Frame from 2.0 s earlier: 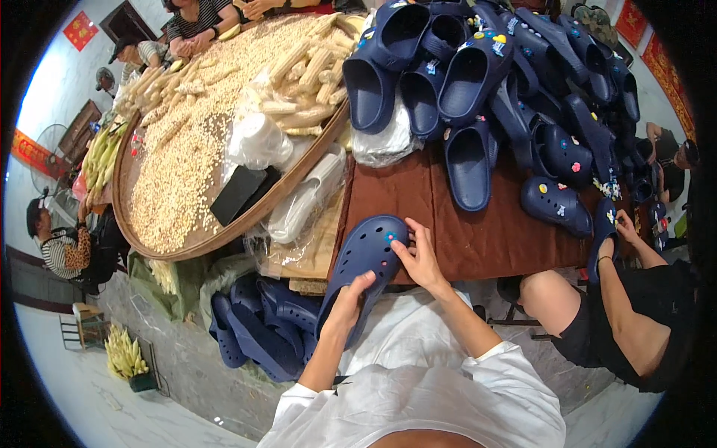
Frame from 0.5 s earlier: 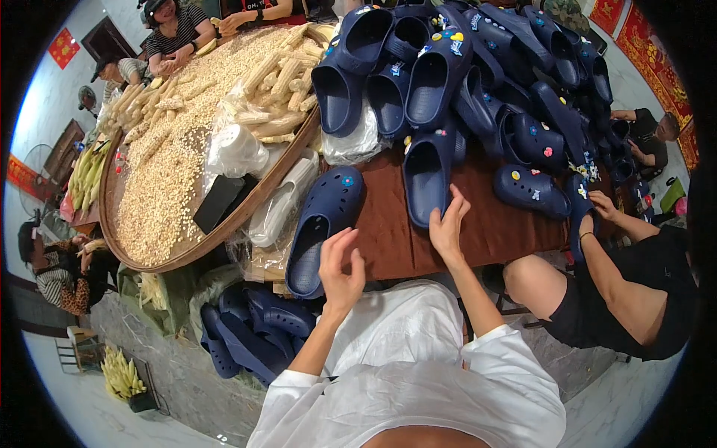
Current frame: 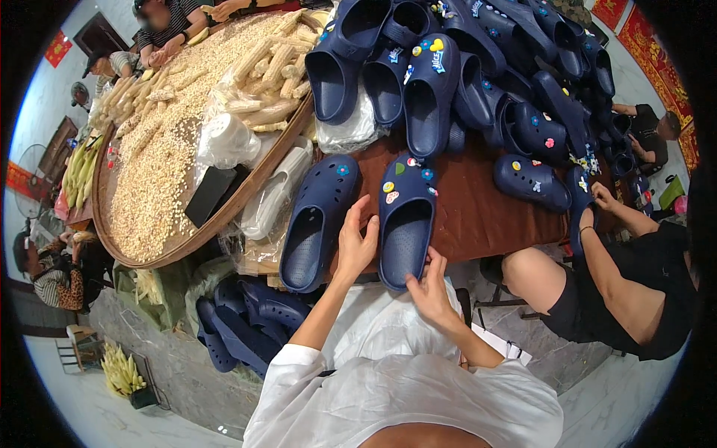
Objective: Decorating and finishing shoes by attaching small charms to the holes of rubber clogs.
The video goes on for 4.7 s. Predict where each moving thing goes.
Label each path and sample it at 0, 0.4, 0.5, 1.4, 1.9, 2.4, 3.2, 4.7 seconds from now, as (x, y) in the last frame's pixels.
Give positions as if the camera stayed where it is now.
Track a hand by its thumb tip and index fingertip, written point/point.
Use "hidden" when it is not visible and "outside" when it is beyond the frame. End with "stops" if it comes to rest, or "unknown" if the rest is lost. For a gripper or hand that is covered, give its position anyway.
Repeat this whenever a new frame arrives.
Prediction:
navy clog with white dog and yellow heart charms: (430, 95) (430, 95) (430, 95) (401, 151) (354, 196) (356, 202) stops
small pink charm: (434, 192) (426, 204) (426, 205) (426, 205) (426, 205) (426, 205) (434, 222) hidden
blue flower charm: (428, 174) (423, 185) (424, 186) (423, 186) stops
green charm: (399, 168) (396, 175) (396, 174) (394, 179) stops
blue and white lettering charm: (438, 62) (438, 62) (438, 62) (419, 98) (387, 168) (385, 174) stops
yellow heart charm: (437, 45) (437, 45) (437, 45) (410, 85) (381, 151) stops
blue flower charm: (426, 44) (426, 44) (426, 44) (395, 85) (372, 143) stops
round yellow and blue charm: (417, 50) (417, 50) (417, 50) (382, 92) (360, 144) stops
white cartoon dog charm: (408, 74) (408, 74) (408, 74) (377, 114) (349, 164) (353, 174) stops
left hand: (375, 218)/(367, 197) (379, 211)/(373, 194) (379, 214)/(373, 195) (359, 202)/(342, 173) (334, 225)/(348, 195) (391, 253)/(403, 234) (400, 241)/(414, 219) (388, 244)/(395, 220)
right hand: (408, 276)/(428, 248) (422, 254)/(432, 235) (435, 211)/(445, 197) (411, 212)/(419, 198) (402, 249)/(397, 253) (420, 201)/(431, 202) (438, 208)/(434, 209) (425, 183)/(428, 171)

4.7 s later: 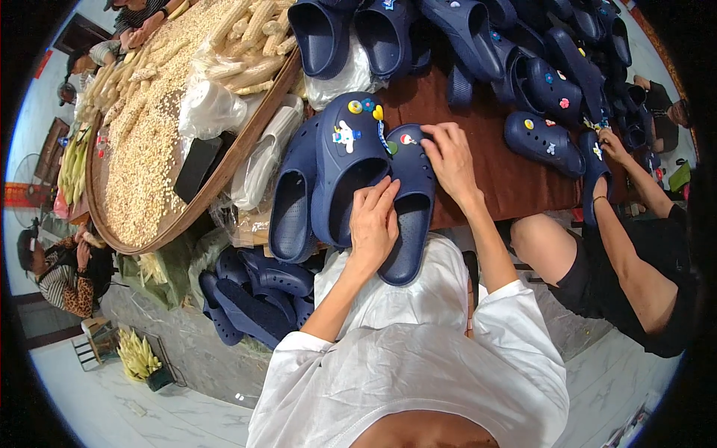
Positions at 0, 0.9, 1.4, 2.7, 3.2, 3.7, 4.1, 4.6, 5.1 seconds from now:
navy clog with green, pink and yellow charms: (409, 203) (405, 203) (401, 202) (391, 206) (392, 211) (398, 213) stops
navy clog with white dog and yellow heart charms: (350, 168) (350, 168) (350, 168) (350, 168) (350, 168) (350, 168) (350, 168) (346, 170) (305, 139)
red and white charm: (408, 139) (404, 140) (404, 140) (443, 147) stops
pink patterned heart charm: hidden hidden hidden hidden (385, 186) (391, 187) (392, 185) (369, 196) (369, 196)
blue and white lettering charm: (382, 134) (382, 134) (382, 134) (382, 134) (382, 134) (382, 134) (382, 134) (385, 134) (306, 98)
yellow heart charm: (378, 113) (378, 113) (378, 113) (378, 113) (378, 113) (378, 113) (378, 113) (381, 116) (311, 84)
blue flower charm: (367, 104) (367, 104) (367, 104) (367, 104) (367, 104) (367, 104) (367, 104) (371, 107) (298, 88)
round yellow and blue charm: (355, 106) (355, 106) (355, 106) (355, 106) (355, 106) (355, 106) (355, 106) (359, 107) (287, 96)
left hand: (389, 208)/(396, 182) (388, 207)/(398, 181) (388, 208)/(397, 180) (388, 208)/(394, 181) (380, 197)/(377, 183) (390, 194)/(384, 181) (379, 198)/(376, 183) (377, 172)/(354, 146) (252, 147)/(265, 130)
right hand: (429, 140)/(431, 128) (402, 142)/(409, 134) (405, 143)/(413, 136) (450, 137)/(449, 135) (399, 174)/(401, 168) (402, 171)/(401, 172) (391, 190)/(397, 179) (402, 161)/(406, 148) (390, 161)/(396, 146)

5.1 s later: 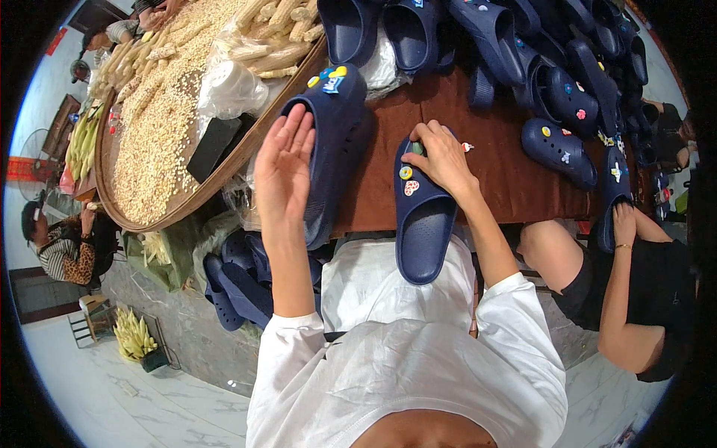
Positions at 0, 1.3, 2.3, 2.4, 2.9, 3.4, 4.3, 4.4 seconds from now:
navy clog with green, pink and yellow charms: (425, 206) (402, 215) (400, 211) (402, 211) (401, 208) stops
navy clog with white dog and yellow heart charms: (329, 125) (315, 137) stops
green charm: (417, 148) (412, 156) (426, 149) (444, 137) hidden hidden hidden hidden
round yellow charm: (406, 172) (406, 172) (406, 172) (406, 172) (406, 172) (396, 168) (391, 151) (398, 151)
pink patterned heart charm: (411, 187) (411, 187) (411, 187) (411, 187) (411, 187) (411, 187) (411, 187) (387, 188)
yellow heart charm: (338, 72) (355, 79) stops
left hand: (276, 128)/(289, 112) (377, 209)/(384, 176) (369, 206)/(382, 175) (370, 206)/(381, 175) (381, 229)/(378, 211) (381, 186)/(394, 181) (378, 188)/(385, 185) (368, 188)/(379, 188)
right hand: (409, 155)/(417, 141) (407, 161)/(417, 148) (427, 141)/(426, 142) (448, 127)/(446, 129) (410, 156)/(410, 153) (390, 179)/(392, 175) (398, 153)/(398, 148) (390, 175)/(389, 166)

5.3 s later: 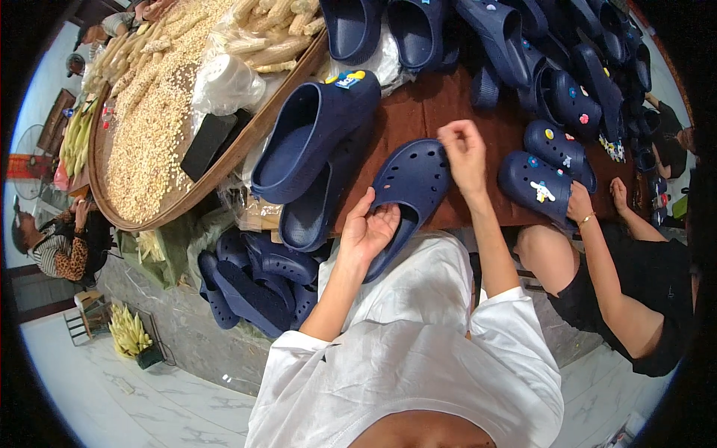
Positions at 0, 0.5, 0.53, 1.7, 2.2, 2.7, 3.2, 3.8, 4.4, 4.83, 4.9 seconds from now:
navy clog with a single blue flower charm: (319, 194) (319, 194) (319, 194) (319, 194) (319, 194) (319, 194) (319, 194) (319, 194) (319, 194) (332, 175) (334, 174)
navy clog with green, pink and yellow charms: (402, 204) (393, 199) (393, 198) (369, 230) (313, 208) (298, 130) (295, 126) (292, 135) stops
navy clog with white dog and yellow heart charms: (315, 136) (315, 136) (315, 136) (319, 116) (430, 119) (384, 194) (385, 194) (387, 181) (380, 190) stops
round yellow charm: (447, 156) (466, 157) stops
blue and white lettering charm: (348, 81) (348, 81) (348, 81) hidden hidden (421, 154) hidden hidden hidden hidden hidden
yellow heart charm: (357, 75) (357, 75) (357, 75) hidden hidden (423, 137) stops
left hand: (370, 190)/(378, 187) (372, 205)/(381, 196) (371, 206)/(379, 196) (346, 241)/(360, 230) (251, 257)/(266, 231) (244, 137)/(251, 136) (256, 157)/(255, 134) (380, 183)/(380, 171) (384, 187)/(385, 178) (326, 167)/(326, 162) (325, 156)/(330, 152)
right hand: (440, 131)/(443, 132) (460, 154)/(469, 139) (459, 157)/(467, 140) (342, 148)/(337, 134) (444, 154)/(441, 141) (399, 232)/(386, 228) (409, 179)/(410, 166) (413, 167)/(407, 155) (371, 123)/(374, 109) (352, 123)/(364, 104) (352, 119)/(364, 99)

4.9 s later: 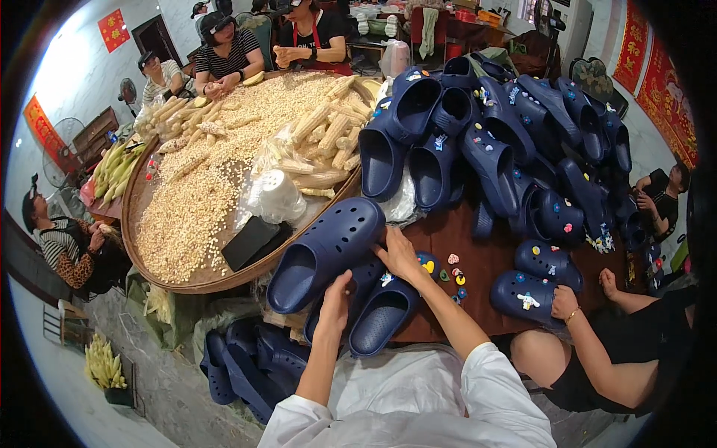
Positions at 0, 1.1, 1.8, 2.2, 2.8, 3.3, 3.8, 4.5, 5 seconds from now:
navy clog with white dog and yellow heart charms: (390, 307) (390, 307) (405, 299) stops
blue and white lettering charm: hidden (421, 285) (423, 279) (425, 278) (443, 276) hidden hidden hidden hidden
left hand: (349, 275)/(353, 272) (347, 270)/(355, 270) (406, 279)/(409, 274) (405, 284)/(406, 279) (404, 284)/(410, 270) (399, 288)/(408, 268) stops
right hand: (373, 246)/(384, 231) (453, 262)/(458, 259) (415, 281)/(431, 285) (421, 281)/(431, 278) (449, 272)/(455, 262) (418, 266)/(431, 260) (409, 266)/(425, 267) (414, 265)/(421, 249) (425, 247)/(426, 246)

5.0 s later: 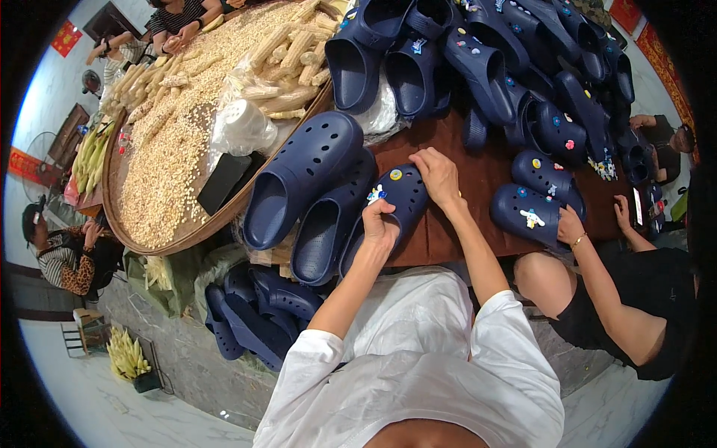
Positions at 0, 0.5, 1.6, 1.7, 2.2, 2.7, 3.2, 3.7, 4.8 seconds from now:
navy clog with white dog and yellow heart charms: (388, 214) (388, 214) (388, 215) (390, 215) (387, 217) (384, 215) (388, 219) (381, 221) (302, 102)
round yellow and blue charm: (395, 175) (395, 175) (433, 166) (439, 171) hidden hidden hidden hidden hidden
white cartoon dog charm: (375, 195) (375, 195) (375, 195) (375, 195) (375, 196) (379, 169) (449, 173) hidden (450, 181)
left hand: (390, 208)/(396, 183) (393, 202)/(393, 185) (381, 193)/(385, 187) (371, 200)/(378, 196) (376, 211)/(377, 204) (371, 205)/(376, 204) (410, 216)/(401, 204) (366, 226)/(376, 211) (290, 120)/(282, 101)
right hand: (412, 159)/(414, 158) (417, 163)/(416, 156) (427, 165)/(430, 161) (435, 169)/(437, 165) (378, 206)/(374, 190) (383, 165)/(381, 164) (458, 177)/(455, 168) (441, 205)/(446, 193) (448, 190)/(455, 171)

